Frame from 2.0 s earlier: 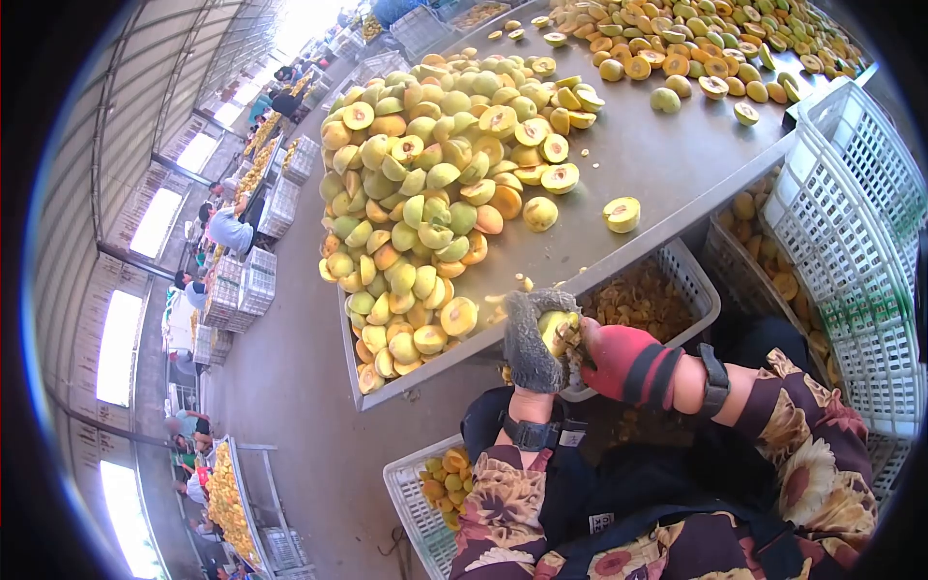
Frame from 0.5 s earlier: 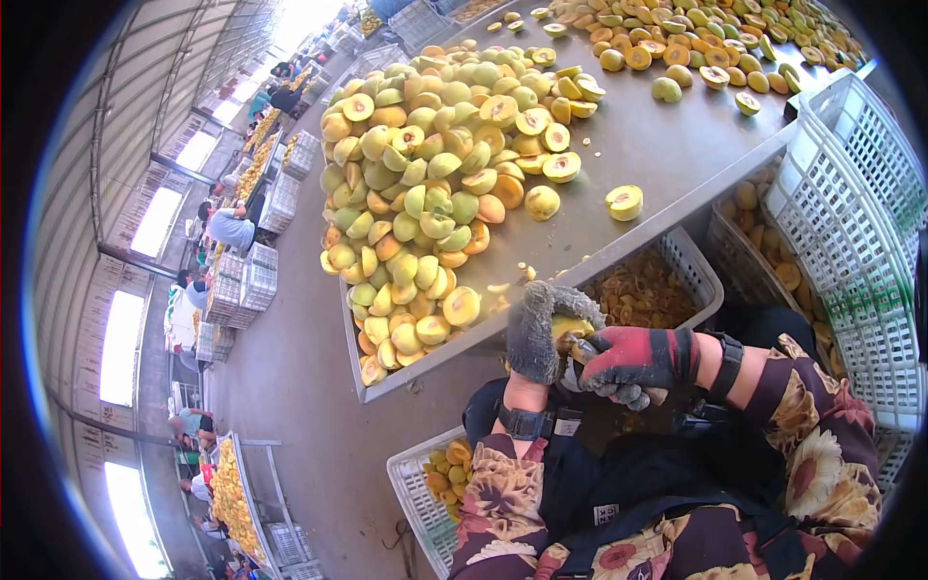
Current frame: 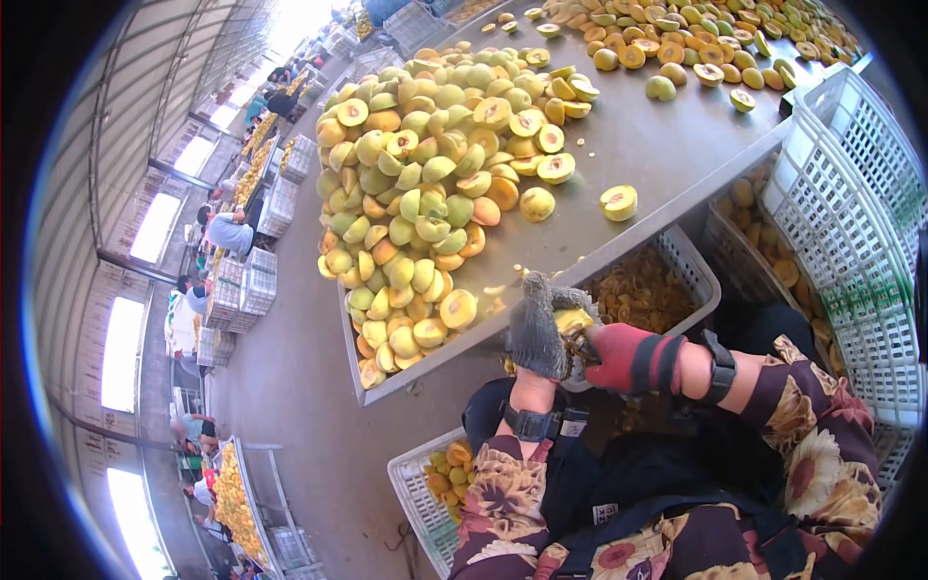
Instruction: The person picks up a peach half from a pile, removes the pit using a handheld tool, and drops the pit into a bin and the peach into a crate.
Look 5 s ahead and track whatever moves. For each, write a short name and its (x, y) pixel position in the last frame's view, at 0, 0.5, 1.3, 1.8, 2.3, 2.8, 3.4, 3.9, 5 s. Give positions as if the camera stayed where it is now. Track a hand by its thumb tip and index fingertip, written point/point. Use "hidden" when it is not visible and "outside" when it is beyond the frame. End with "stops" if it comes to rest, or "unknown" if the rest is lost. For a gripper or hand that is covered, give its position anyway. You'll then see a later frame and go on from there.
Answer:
metal pitting tool: (579, 342) (582, 324) (598, 360) (604, 342) (610, 322) (616, 302) (576, 309) (572, 315) (571, 337)
yellow peach half: (536, 204) (536, 204) (536, 204) (536, 204) (542, 197) (536, 250) (550, 307) (555, 314) (554, 322)
left hand: (530, 277)/(574, 298) (503, 283)/(554, 290) (509, 289)/(556, 288) (451, 387)/(440, 388) (566, 211)/(526, 180) (545, 270)/(530, 238) (516, 298)/(541, 274) (567, 307)/(552, 286) (573, 307)/(562, 293)
right hand: (586, 371)/(593, 352) (609, 343)/(611, 326) (615, 378)/(614, 368) (642, 331)/(643, 318) (634, 330)/(636, 319) (622, 329)/(629, 302) (585, 336)/(593, 305) (584, 346)/(593, 314) (573, 361)/(584, 331)

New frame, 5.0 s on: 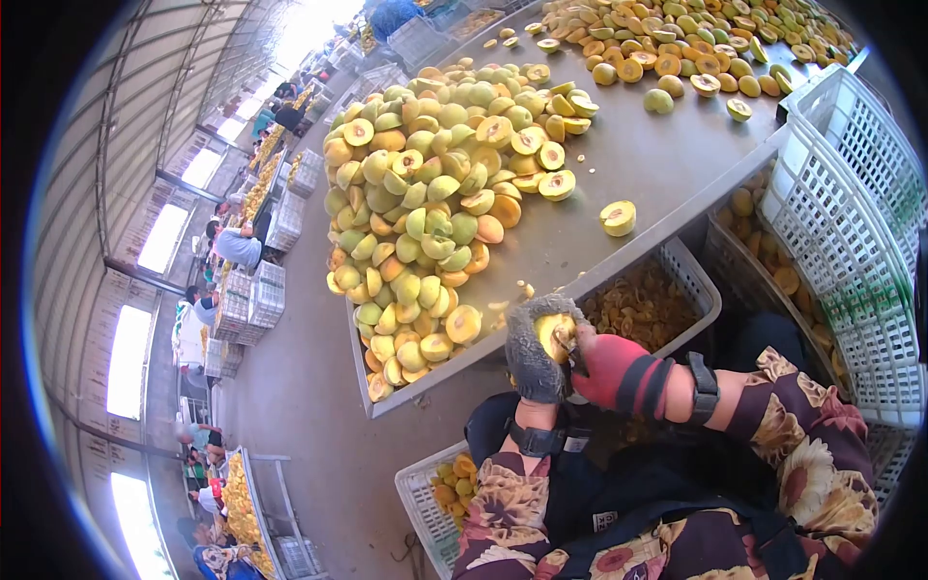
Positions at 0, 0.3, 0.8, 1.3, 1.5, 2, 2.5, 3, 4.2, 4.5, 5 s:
metal pitting tool: (571, 351) (567, 343) (566, 327) (569, 340) (572, 345) (578, 331) (569, 341) (572, 345) (576, 349) (578, 353) (580, 356)
yellow peach half: (554, 336) (548, 332) (544, 332) (550, 338) (551, 337) (536, 330) (549, 334) (560, 337) (560, 331) (562, 335) (564, 337)
left hand: (571, 323)/(561, 309) (501, 309)/(548, 300) (495, 310)/(539, 295) (506, 308)/(555, 306) (497, 312)/(557, 303) (456, 327)/(530, 283) (509, 315)/(553, 306) (527, 300)/(568, 311) (515, 300)/(570, 308) (530, 302)/(576, 316) (518, 304)/(576, 315)
right hand: (573, 374)/(584, 345) (573, 367)/(583, 335) (578, 348)/(582, 321) (585, 356)/(586, 332) (578, 367)/(577, 335) (575, 361)/(570, 347) (573, 369)/(581, 336) (580, 372)/(588, 343) (576, 376)/(575, 351) (578, 379)/(577, 360) (580, 382)/(581, 367)

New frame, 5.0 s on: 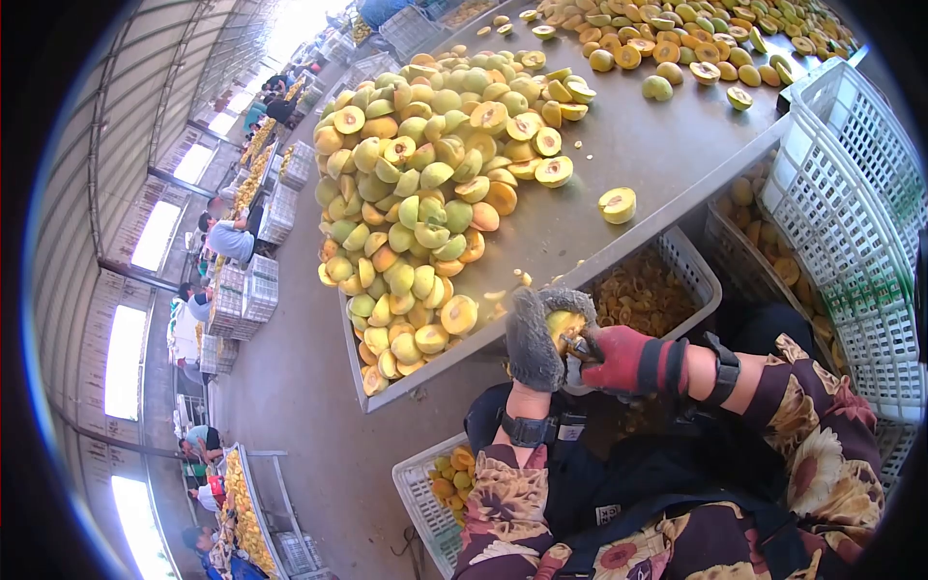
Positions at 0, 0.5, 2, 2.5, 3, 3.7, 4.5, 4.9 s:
metal pitting tool: (580, 347) (579, 333) (627, 302) hidden hidden hidden hidden hidden
yellow peach half: (566, 328) (566, 320) (576, 311) hidden hidden hidden hidden hidden
peach half with reddish pit: (554, 171) (554, 171) (554, 171) (554, 171) (554, 171) (555, 218) (477, 223) (490, 287)
left hand: (517, 293)/(576, 304) (523, 284)/(568, 289) (566, 315)/(543, 295) (425, 463)/(424, 456) (557, 225)/(533, 202) (542, 224)/(537, 205) (499, 246)/(468, 200) (496, 309)/(474, 269)
right hand: (581, 373)/(581, 358) (597, 351)/(601, 332) (645, 318)/(648, 301) (631, 348)/(636, 329) (645, 335)/(646, 329) (642, 340)/(642, 329) (641, 341)/(644, 333) (625, 354)/(629, 340)

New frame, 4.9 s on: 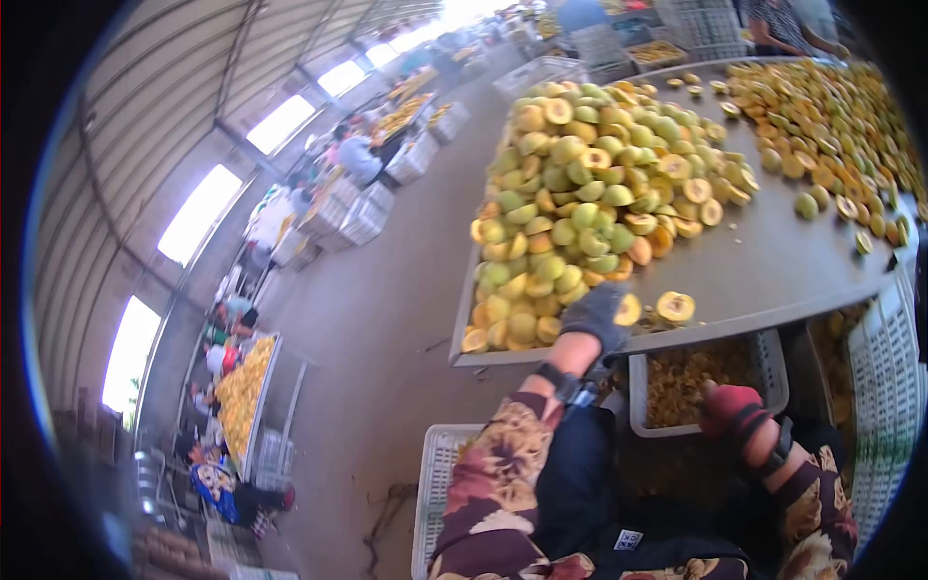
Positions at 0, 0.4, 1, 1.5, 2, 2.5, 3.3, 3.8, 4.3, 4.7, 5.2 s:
metal pitting tool: hidden hidden hidden (731, 347) (717, 335) (694, 344) (682, 354) (680, 367) (675, 373) (681, 375) (682, 363)
yellow-green peach half: (674, 307) (674, 307) (674, 307) (686, 298) (685, 350) (664, 334) (667, 347) (667, 354) (667, 361) (674, 358) (671, 354)
peach half with reddish pit: (625, 309) (585, 322) stops
left hand: (628, 328)/(624, 288) (586, 344)/(562, 310) (595, 336)/(583, 312) (702, 314)/(675, 279) (685, 345)/(684, 322) (635, 303)/(670, 305) (671, 334)/(673, 324) (652, 319)/(679, 328) (650, 310)/(685, 337) (654, 320)/(689, 333) (649, 311)/(683, 326)
right hand: (706, 410)/(713, 401) (700, 415)/(712, 401) (701, 422)/(711, 412) (724, 361)/(732, 353) (706, 343)/(704, 354) (687, 366)/(702, 334) (681, 377)/(695, 359) (671, 389)/(679, 373) (669, 398)/(682, 380) (672, 396)/(678, 377) (687, 383)/(699, 364)

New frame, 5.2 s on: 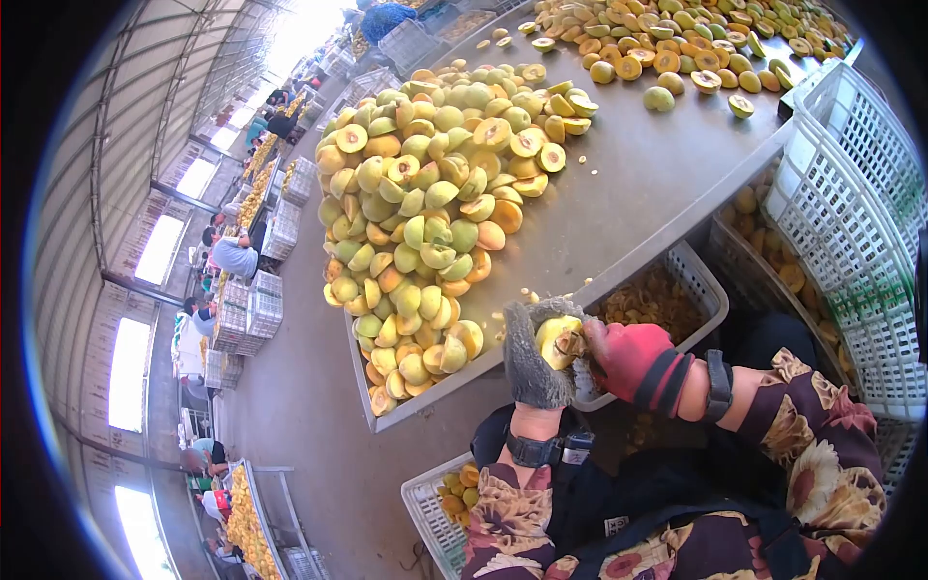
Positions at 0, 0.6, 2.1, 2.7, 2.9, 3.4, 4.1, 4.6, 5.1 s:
metal pitting tool: (577, 344) (582, 354) (585, 362) (586, 363) (588, 364) (586, 369) (585, 352) (606, 329) hidden
yellow-green peach half: (560, 341) (561, 345) (571, 344) (579, 338) (580, 344) (580, 351) (575, 338) (590, 341) hidden
left hand: (506, 312)/(555, 307) (532, 333)/(563, 316) (544, 319)/(570, 316) (544, 318)/(574, 314) (551, 306)/(582, 318) (562, 321)/(585, 325) (523, 297)/(575, 304) (598, 338)/(590, 317) (586, 333)/(556, 310)
right hand: (594, 362)/(598, 334) (579, 387)/(578, 359) (584, 392)/(578, 378) (586, 393)/(585, 384) (588, 395)/(581, 377) (591, 399)/(592, 405) (597, 382)/(602, 356) (631, 344)/(631, 332) (662, 319)/(664, 301)

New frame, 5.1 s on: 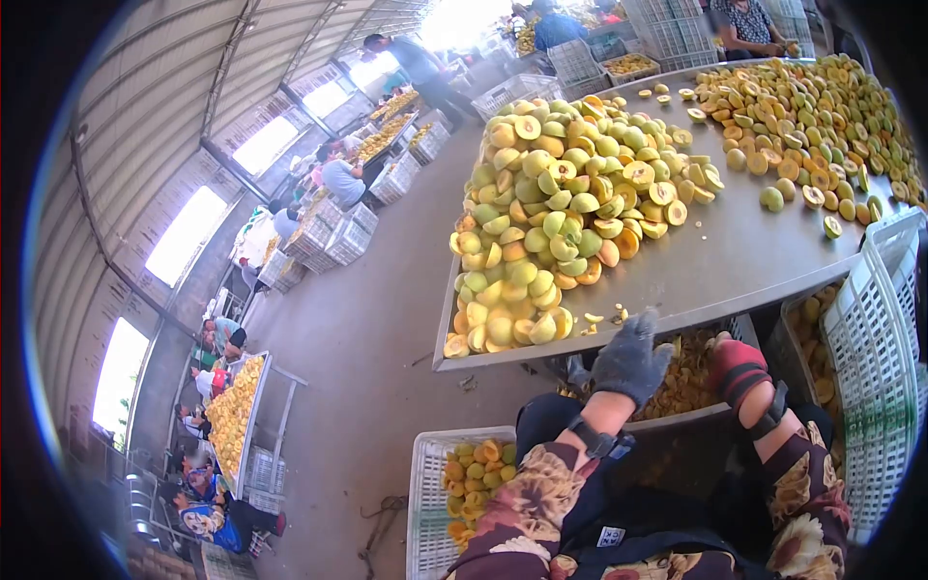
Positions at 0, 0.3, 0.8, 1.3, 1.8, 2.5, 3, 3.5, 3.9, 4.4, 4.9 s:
metal pitting tool: hidden hidden hidden (655, 336) (655, 345) (656, 357) (648, 370) (648, 365) (647, 365) (666, 366) hidden
yellow peach half: hidden hidden (541, 280) (610, 307) (644, 340) (641, 343) (642, 352) (643, 350) (643, 350) (625, 339) (491, 410)
left hand: (664, 343)/(649, 318) (513, 397)/(502, 382) (546, 265)/(515, 257) (584, 283)/(616, 288) (617, 311)/(649, 318) (604, 304)/(648, 317) (626, 312)/(651, 336) (635, 309)/(655, 341) (626, 305)/(655, 335) (600, 301)/(631, 312) (512, 369)/(509, 360)
right hand: (716, 365)/(722, 352) (714, 373)/(721, 360) (693, 374)/(698, 366) (660, 365)/(672, 335) (656, 370)/(669, 348) (647, 378)/(645, 386) (642, 389)/(643, 378) (645, 394)/(645, 403) (651, 386)/(650, 398) (672, 389)/(676, 378) (686, 381)/(693, 371)

